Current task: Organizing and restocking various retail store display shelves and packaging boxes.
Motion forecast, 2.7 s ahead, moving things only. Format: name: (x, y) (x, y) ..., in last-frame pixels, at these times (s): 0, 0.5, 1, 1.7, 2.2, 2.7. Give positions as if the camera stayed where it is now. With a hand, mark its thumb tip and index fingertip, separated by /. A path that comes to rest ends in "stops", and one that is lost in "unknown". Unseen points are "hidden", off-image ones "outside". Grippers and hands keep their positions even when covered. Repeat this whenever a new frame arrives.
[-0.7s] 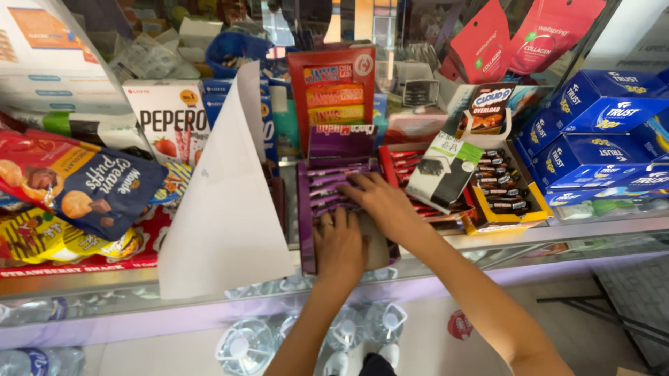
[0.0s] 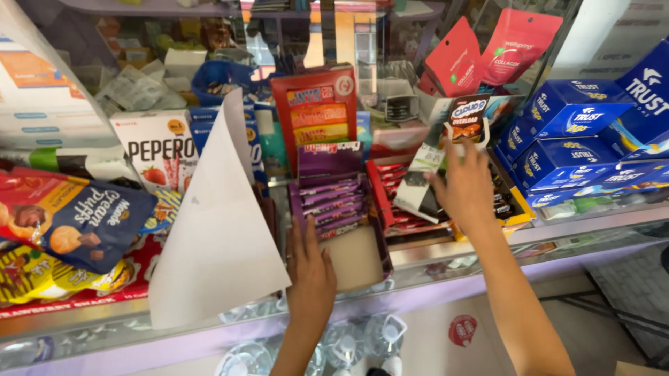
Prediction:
white printed paper sheet: (218, 236) (218, 236) (134, 198) (498, 140) (498, 273) (530, 261)
green, white and black small box: (422, 183) (405, 186) (401, 182) (423, 176) (444, 170) (444, 170)
left hand: (328, 251)/(310, 218) (321, 255)/(324, 241) (129, 204)/(55, 178) (452, 195)/(445, 167) (431, 208)/(437, 201) (503, 237)/(484, 174)
right hand: (424, 181)/(437, 146) (398, 187)/(428, 137) (393, 186)/(411, 144) (471, 203)/(468, 171) (574, 256)/(583, 258) (617, 297)/(616, 296)

